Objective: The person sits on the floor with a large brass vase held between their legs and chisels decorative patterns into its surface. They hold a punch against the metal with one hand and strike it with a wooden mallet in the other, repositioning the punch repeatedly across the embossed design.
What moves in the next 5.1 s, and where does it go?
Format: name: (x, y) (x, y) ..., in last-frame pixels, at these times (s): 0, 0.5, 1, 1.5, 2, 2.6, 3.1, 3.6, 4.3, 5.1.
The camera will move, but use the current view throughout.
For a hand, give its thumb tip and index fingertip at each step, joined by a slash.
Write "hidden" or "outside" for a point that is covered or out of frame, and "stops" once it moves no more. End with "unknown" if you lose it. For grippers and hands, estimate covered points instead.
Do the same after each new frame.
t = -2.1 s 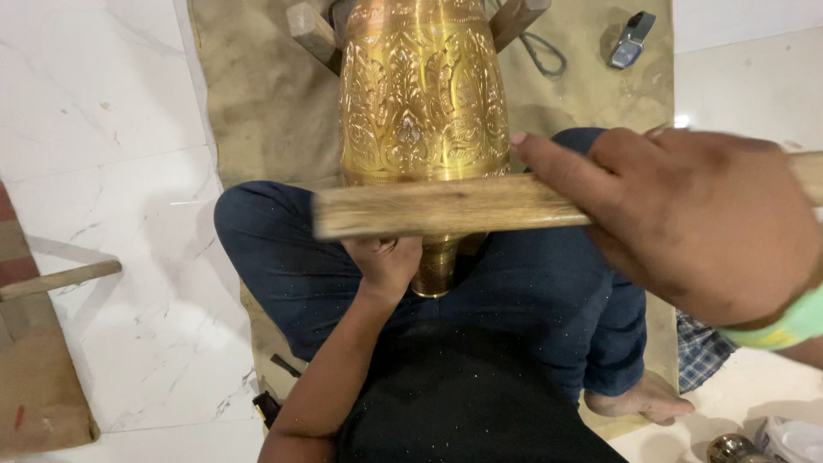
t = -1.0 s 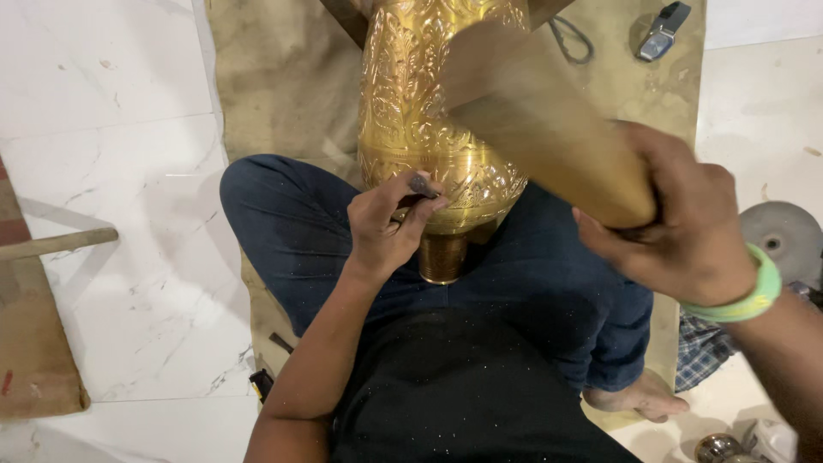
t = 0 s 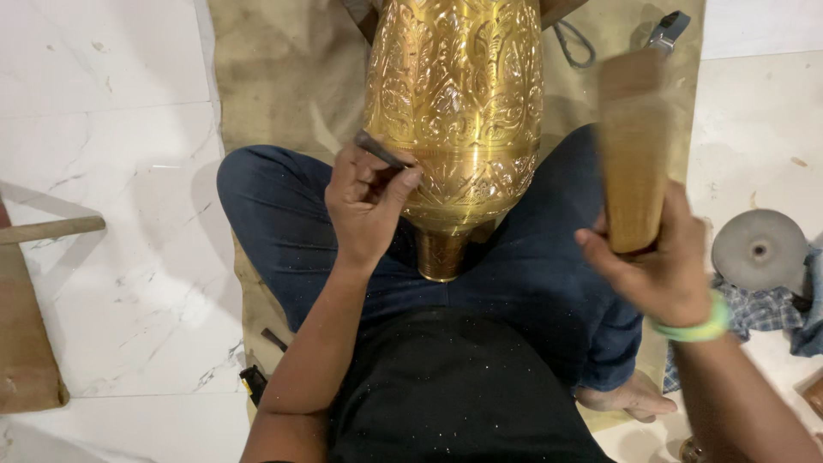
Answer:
wooden mallet stick: (634, 174) (561, 121) (570, 169) (675, 185) (608, 136) (581, 64) (576, 154) (687, 140) (554, 103) (563, 59)
dark metal punch: (383, 152) (419, 160) (438, 171) (472, 172) (390, 129) (428, 140) (451, 146) (465, 158) (409, 123) (421, 123)
left hand: (417, 174)/(397, 152) (441, 177)/(419, 147) (455, 183)/(443, 158) (441, 178)/(466, 154) (421, 150)/(398, 127) (447, 159)/(424, 126) (443, 167)/(447, 132) (436, 169)/(459, 141) (431, 143)/(406, 105) (440, 143)/(427, 103)
right hand: (580, 229)/(624, 174) (575, 190)/(605, 122) (622, 201)/(599, 128) (603, 233)/(639, 168) (593, 213)/(635, 128) (578, 150)/(577, 51) (627, 209)/(620, 124) (604, 218)/(627, 161) (597, 154)/(585, 68) (612, 139)/(592, 28)

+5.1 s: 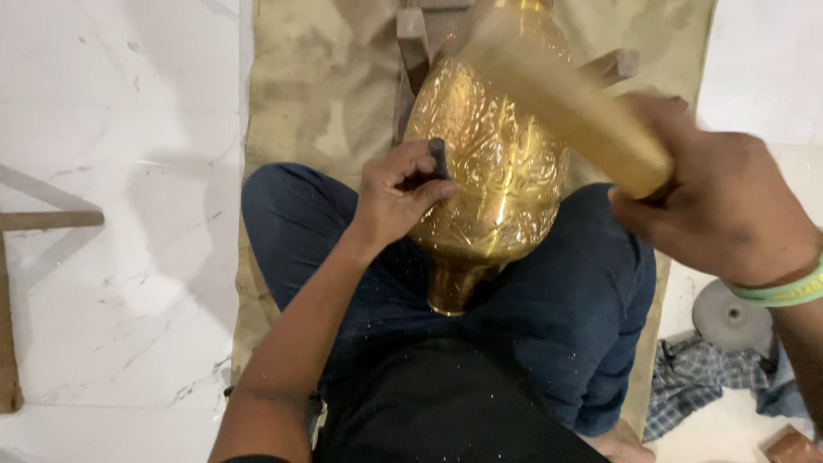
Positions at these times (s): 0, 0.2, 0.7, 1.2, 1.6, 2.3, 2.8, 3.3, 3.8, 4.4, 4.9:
wooden mallet stick: (585, 122) (608, 116) (573, 155) (589, 150) (655, 168) (630, 227) (631, 227) (627, 226) (622, 226) stops
dark metal punch: (440, 159) (437, 159) (455, 165) (457, 170) (249, 180) (256, 265) (260, 306) stops
dark metal punch: (270, 360) (270, 360) (270, 360) (270, 360) (270, 360) (270, 360) (270, 360) (267, 362) (289, 257) (420, 190) (416, 186)
left hand: (459, 181)/(451, 143) (461, 181)/(449, 139) (464, 191)/(463, 159) (468, 190)/(462, 162) (288, 169)/(259, 145) (277, 284)/(266, 263) (276, 293)/(248, 281) (286, 345)/(266, 354) (288, 232)/(287, 224) (417, 201)/(417, 171) (425, 199)/(418, 166)
right hand: (622, 199)/(615, 100) (639, 183)/(657, 90) (623, 212)/(607, 126) (625, 210)/(616, 131) (608, 215)/(649, 164) (587, 238)/(607, 216) (587, 237)/(608, 214) (587, 238)/(605, 215) (579, 235)/(601, 209) stops

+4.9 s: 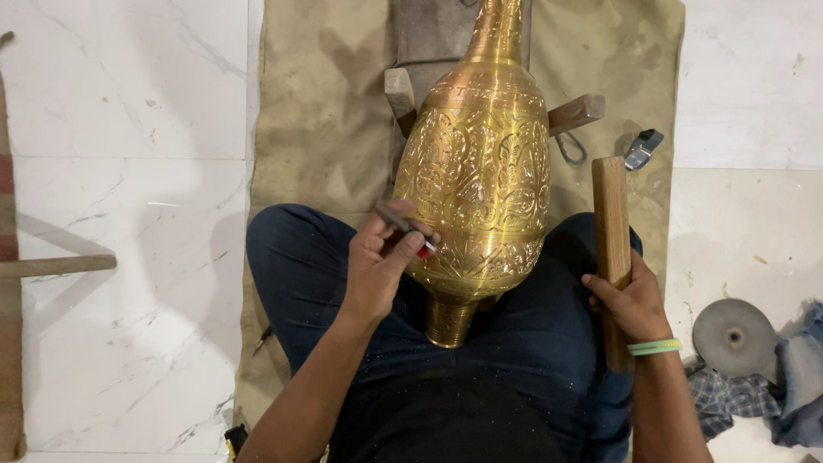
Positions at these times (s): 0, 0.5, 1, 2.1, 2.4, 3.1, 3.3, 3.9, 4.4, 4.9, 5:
wooden mallet stick: (613, 257) (639, 239) (513, 165) (553, 211) (534, 136) (552, 210) (557, 143) (565, 199) (651, 212) (568, 153) (519, 169)
dark metal punch: (404, 226) (418, 207) (420, 203) (438, 215) (431, 206) (440, 217) (438, 208) (449, 215) (434, 221) stops
left hand: (421, 233)/(413, 202) (443, 222)/(425, 190) (447, 215)/(424, 175) (449, 229)/(448, 190) (449, 223)/(435, 186) (453, 232)/(443, 221) (452, 229)/(443, 192) (457, 236)/(455, 205) (449, 236)/(436, 203) (451, 233)/(437, 200) (452, 232)/(440, 212)
right hand: (572, 264)/(592, 239) (567, 265)/(604, 246) (563, 195)/(540, 146) (603, 246)/(585, 192) (586, 211)/(568, 125) (602, 245)/(580, 187) (586, 223)/(590, 135) (570, 247)/(586, 167) (565, 264)/(613, 239) (560, 236)/(576, 152) (561, 233)/(553, 156)

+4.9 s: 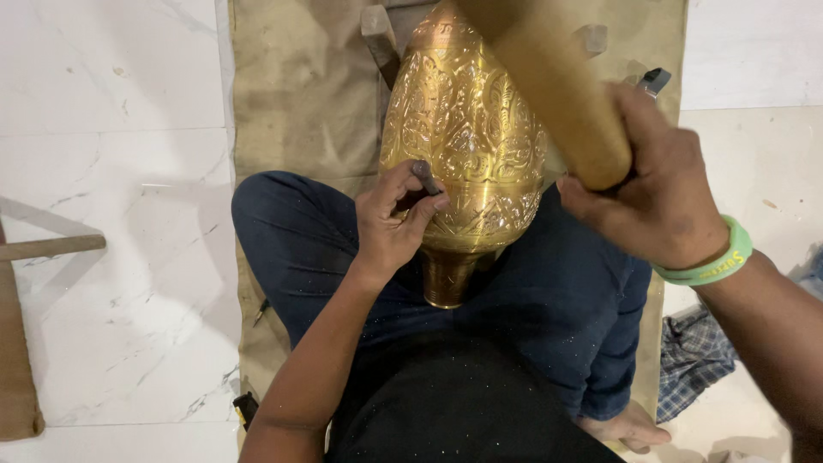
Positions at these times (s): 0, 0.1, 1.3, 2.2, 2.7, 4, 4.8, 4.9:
wooden mallet stick: (566, 96) (514, 118) (519, 144) (535, 153) (556, 190) (525, 166) (545, 201) (553, 188)
dark metal punch: (427, 179) (427, 180) (440, 184) (440, 183) (454, 196) (447, 198) (449, 212) (458, 204)
left hand: (446, 194)/(430, 159) (447, 192)/(433, 171) (452, 203)/(443, 174) (454, 202)/(445, 179) (454, 213)/(455, 188) (454, 216)/(450, 199) stops
right hand: (559, 188)/(575, 94) (560, 185)/(550, 101) (599, 201)/(573, 134) (599, 202)/(600, 124) (593, 232)/(596, 166) (559, 215)/(564, 147) (594, 238)/(583, 170) (591, 234)/(586, 170)

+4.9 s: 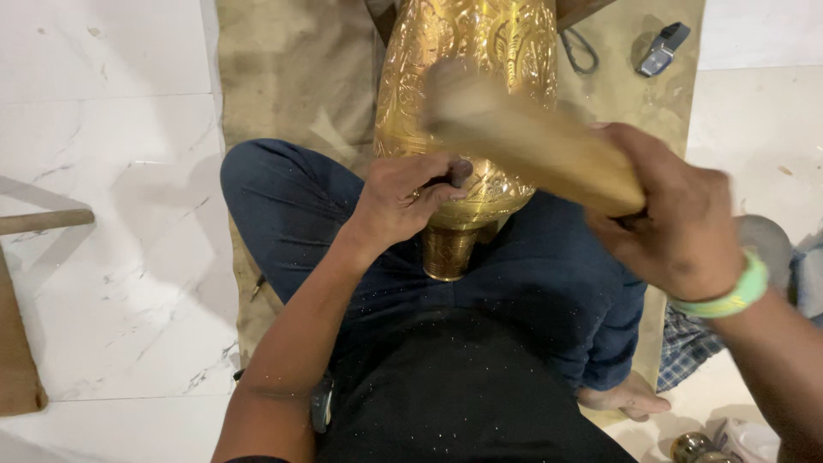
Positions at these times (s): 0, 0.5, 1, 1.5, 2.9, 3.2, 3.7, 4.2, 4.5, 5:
wooden mallet stick: (559, 154) (556, 159) (609, 156) (570, 120) (581, 107) (551, 150) (559, 130) (553, 135) (547, 153) (550, 162)
dark metal punch: (459, 174) (457, 175) (433, 154) (473, 157) (470, 158) (465, 167) (463, 162) (470, 160) (460, 172) (459, 176)
left hand: (460, 190)/(455, 166) (463, 191)/(458, 169) (458, 183)/(448, 152) (472, 179)/(475, 145) (473, 177)/(470, 145) (469, 179)/(464, 151) (471, 181)/(459, 158) (472, 179)/(469, 146) (470, 182)/(458, 156) (472, 181)/(466, 155)
right hand: (598, 203)/(596, 134) (605, 200)/(601, 126) (584, 221)/(621, 164) (593, 192)/(632, 135) (637, 183)/(655, 93) (609, 194)/(605, 118) (599, 198)/(607, 107) (619, 189)/(628, 107) (607, 201)/(602, 118) (623, 202)/(610, 110)

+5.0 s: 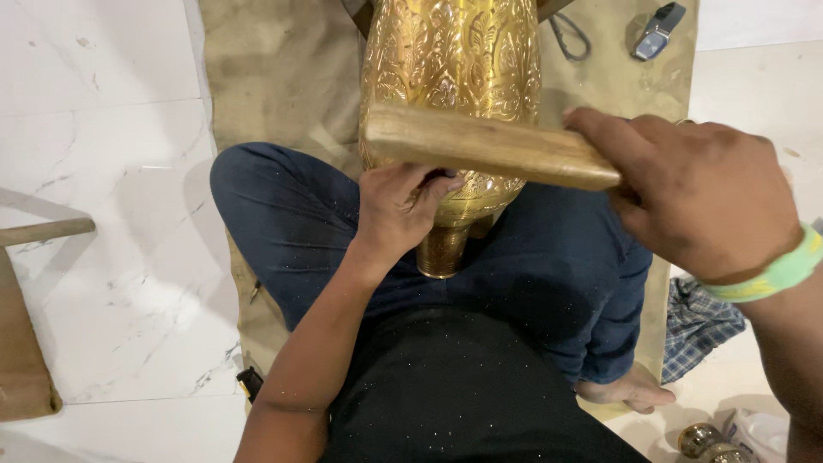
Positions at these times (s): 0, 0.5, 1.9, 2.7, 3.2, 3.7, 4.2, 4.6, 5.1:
wooden mallet stick: (540, 154) (552, 145) (573, 70) (568, 133) (563, 104) (598, 74) (610, 60) (576, 85) (580, 109)
dark metal punch: (449, 172) (407, 153) (464, 141) (465, 148) (463, 143) (475, 137) (478, 142) (465, 144) (420, 131)
left hand: (462, 177)/(455, 150) (433, 166)/(416, 151) (472, 166)/(461, 125) (473, 166)/(468, 125) (470, 168)/(458, 134) (474, 166)/(473, 120) (478, 170)/(476, 126) (475, 169)/(463, 132) (443, 153)/(422, 110)
right hand: (617, 192)/(598, 100) (614, 201)/(615, 126) (599, 165)/(597, 77) (604, 169)/(607, 81) (612, 167)/(599, 82) (626, 164)/(643, 57) (596, 163)/(605, 73) (598, 173)/(584, 84) (607, 185)/(615, 94)

